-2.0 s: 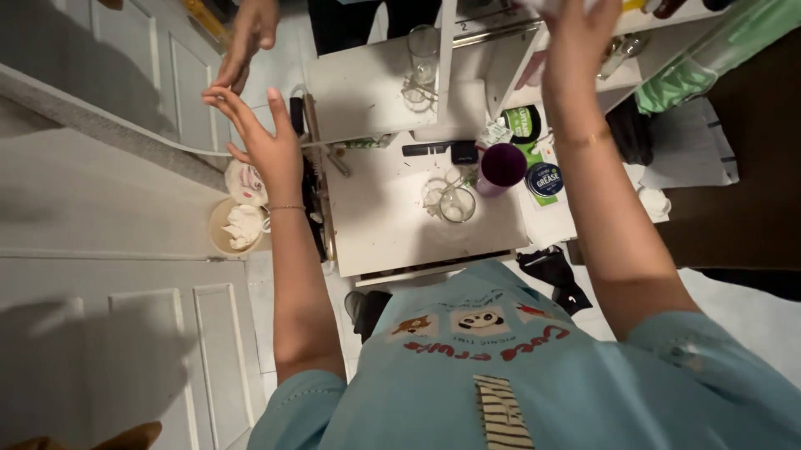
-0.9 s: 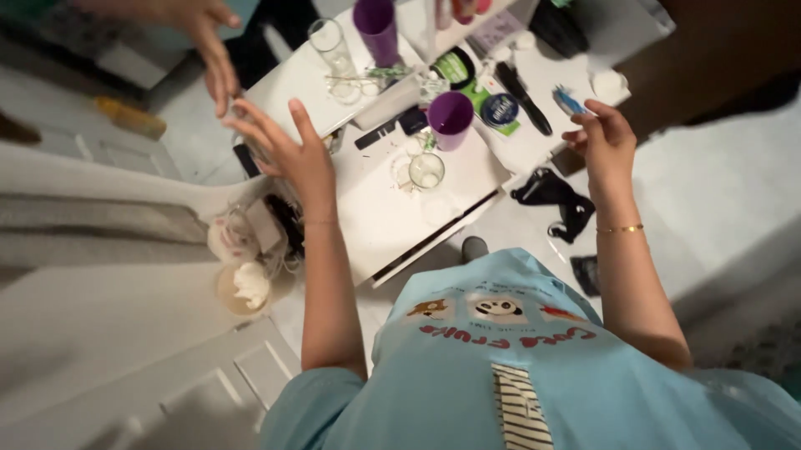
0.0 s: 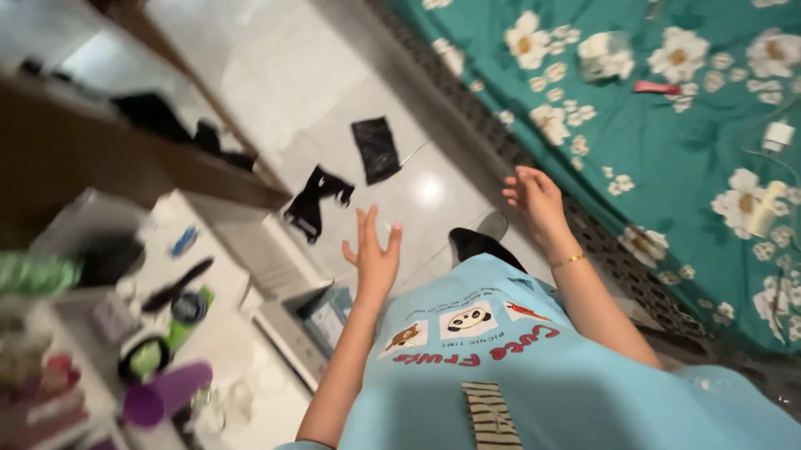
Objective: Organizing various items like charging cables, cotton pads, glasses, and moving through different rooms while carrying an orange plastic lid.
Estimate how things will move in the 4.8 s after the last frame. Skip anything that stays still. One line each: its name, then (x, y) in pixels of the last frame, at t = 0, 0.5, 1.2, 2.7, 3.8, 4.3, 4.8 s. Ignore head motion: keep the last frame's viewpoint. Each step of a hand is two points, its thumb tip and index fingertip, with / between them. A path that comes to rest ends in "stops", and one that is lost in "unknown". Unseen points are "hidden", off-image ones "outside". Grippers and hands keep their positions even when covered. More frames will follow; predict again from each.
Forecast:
white charger with cable: (778, 135) (778, 135) (778, 135) outside outside outside outside
left hand: (397, 228)/(371, 208) (558, 137)/(549, 127) (606, 108)/(605, 107) (795, 118)/outside outside outside outside
right hand: (523, 174)/(514, 170) (640, 147)/(629, 146) (710, 137)/(701, 138) outside outside outside outside

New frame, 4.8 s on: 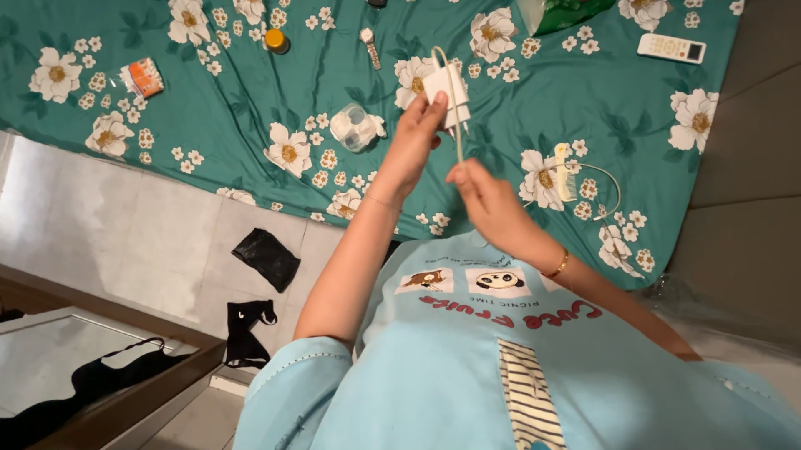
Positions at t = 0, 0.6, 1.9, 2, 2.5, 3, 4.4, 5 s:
white charger with cable: (447, 94) (462, 203) (471, 161) (463, 144) (438, 92) (468, 183) (467, 141) (464, 96)
left hand: (440, 98)/(451, 99) (451, 196)/(470, 187) (459, 166)/(473, 150) (455, 153)/(470, 134) (441, 104)/(432, 80) (455, 186)/(476, 154) (450, 146)/(449, 117) (457, 108)/(457, 78)
right hand: (461, 176)/(455, 179) (572, 98)/(565, 103) (495, 123)/(486, 129) (493, 128)/(483, 135) (456, 167)/(449, 166) (506, 141)/(508, 135) (502, 150)/(497, 150) (472, 164)/(461, 169)

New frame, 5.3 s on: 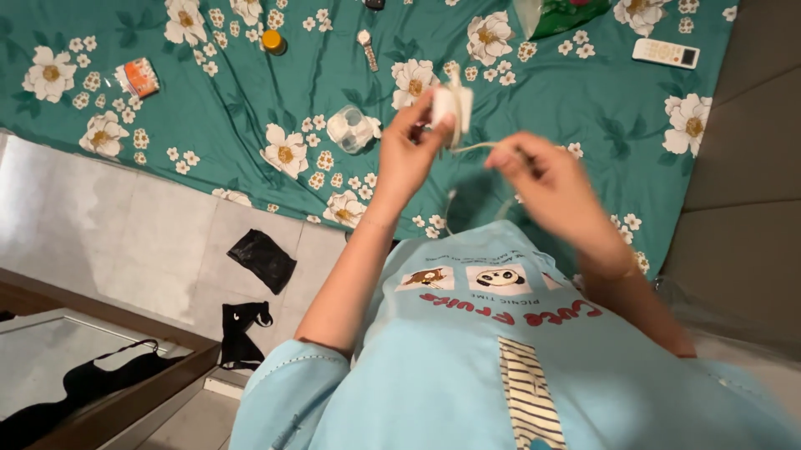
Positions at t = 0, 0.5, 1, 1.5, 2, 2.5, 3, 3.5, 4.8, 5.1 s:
white charger with cable: (452, 110) (472, 168) (450, 107) (470, 174) (464, 191) (420, 145) (418, 211) (430, 193) (260, 228) (130, 359)
left hand: (445, 118)/(434, 88) (463, 174)/(477, 135) (446, 111)/(438, 75) (457, 165)/(459, 122) (458, 188)/(473, 146) (424, 133)/(410, 94) (428, 177)/(458, 166) (458, 184)/(452, 166) (327, 190)/(322, 175) (209, 285)/(222, 255)
right hand: (498, 155)/(491, 165) (506, 129)/(503, 140) (464, 179)/(459, 194) (520, 122)/(514, 143) (492, 137)/(486, 133) (473, 189)/(471, 196) (488, 162)/(487, 151) (486, 138)/(481, 131) (368, 192)/(357, 166) (268, 272)/(255, 233)

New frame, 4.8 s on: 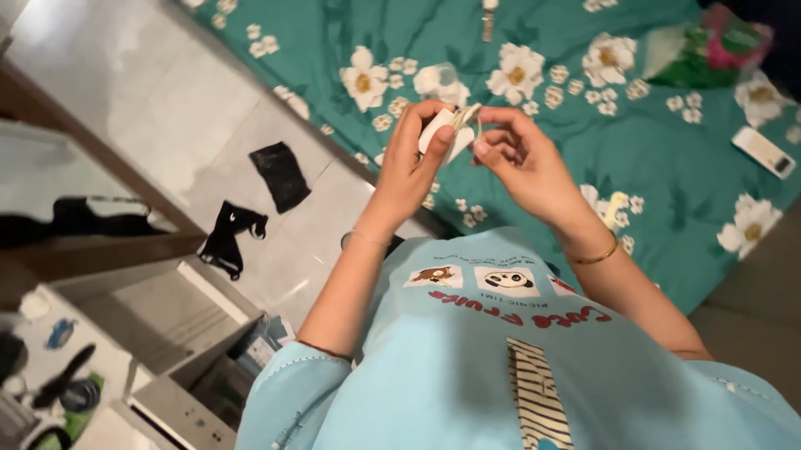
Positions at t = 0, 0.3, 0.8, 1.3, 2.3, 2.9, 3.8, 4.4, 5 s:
white charger with cable: (447, 132) (297, 176) (132, 291) (70, 336) (51, 365) (51, 358) (51, 347) (51, 347) hidden
left hand: (452, 131)/(447, 115) (283, 172)/(302, 149) (154, 288)/(147, 275) (111, 321)/(98, 330) (67, 338)/(89, 339) (76, 333)/(89, 354) (81, 213)/(103, 198) (257, 83)/(276, 84) outside/(283, 9)
right hand: (478, 152)/(478, 122) (343, 184)/(341, 143) (168, 281)/(170, 264) (99, 322)/(104, 316) (33, 320)/(34, 311) (8, 296)/(16, 290) (180, 143)/(184, 140) (345, 118)/(346, 111) (308, 7)/(312, 9)

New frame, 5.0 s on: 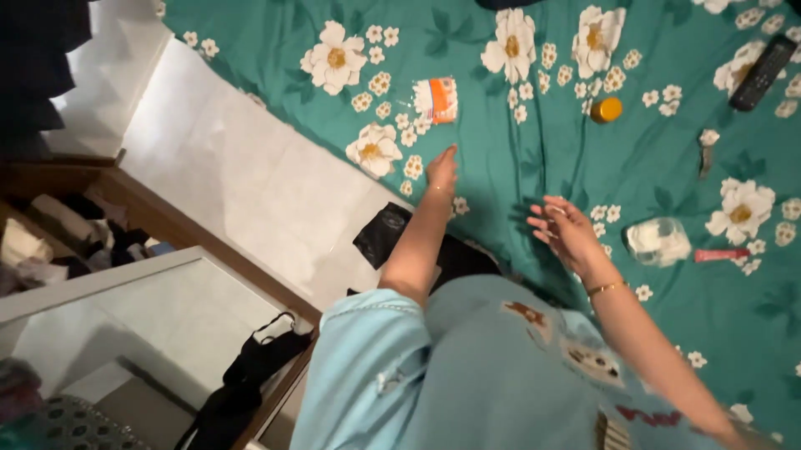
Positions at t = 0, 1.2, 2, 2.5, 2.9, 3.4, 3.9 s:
orange pack of cotton swabs: (437, 100) (574, 168) (561, 121) (554, 184) (533, 220) (536, 216) (548, 226)
left hand: (456, 142)/(455, 151) (571, 196)/(571, 153) (568, 152)/(553, 128) (556, 203)/(546, 125) (534, 221)/(552, 192) (536, 213)/(550, 187) (540, 216)/(542, 209)
right hand: (551, 209)/(544, 201) (587, 185)/(588, 168) (571, 183)/(615, 136) (565, 199)/(568, 181) (547, 234)/(558, 195) (551, 225)/(558, 196) (568, 217)/(564, 217)

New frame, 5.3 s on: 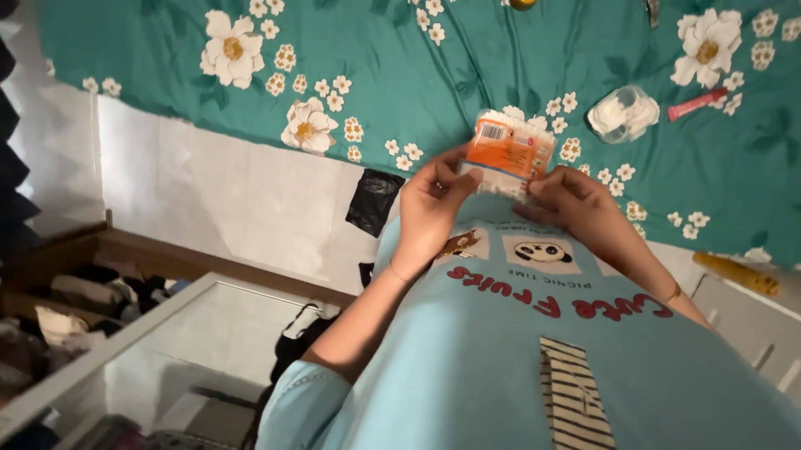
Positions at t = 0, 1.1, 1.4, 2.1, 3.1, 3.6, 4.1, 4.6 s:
orange pack of cotton swabs: (508, 154) (473, 354) (423, 440) outside hidden hidden hidden hidden
left hand: (474, 177)/(457, 192) (467, 388)/(474, 375) outside/(429, 438) outside outside outside outside (479, 255)/(481, 245)
right hand: (541, 182)/(542, 196) (495, 343)/(482, 344) (442, 446)/(407, 417) outside outside outside (471, 384)/(460, 375) (586, 168)/(576, 170)

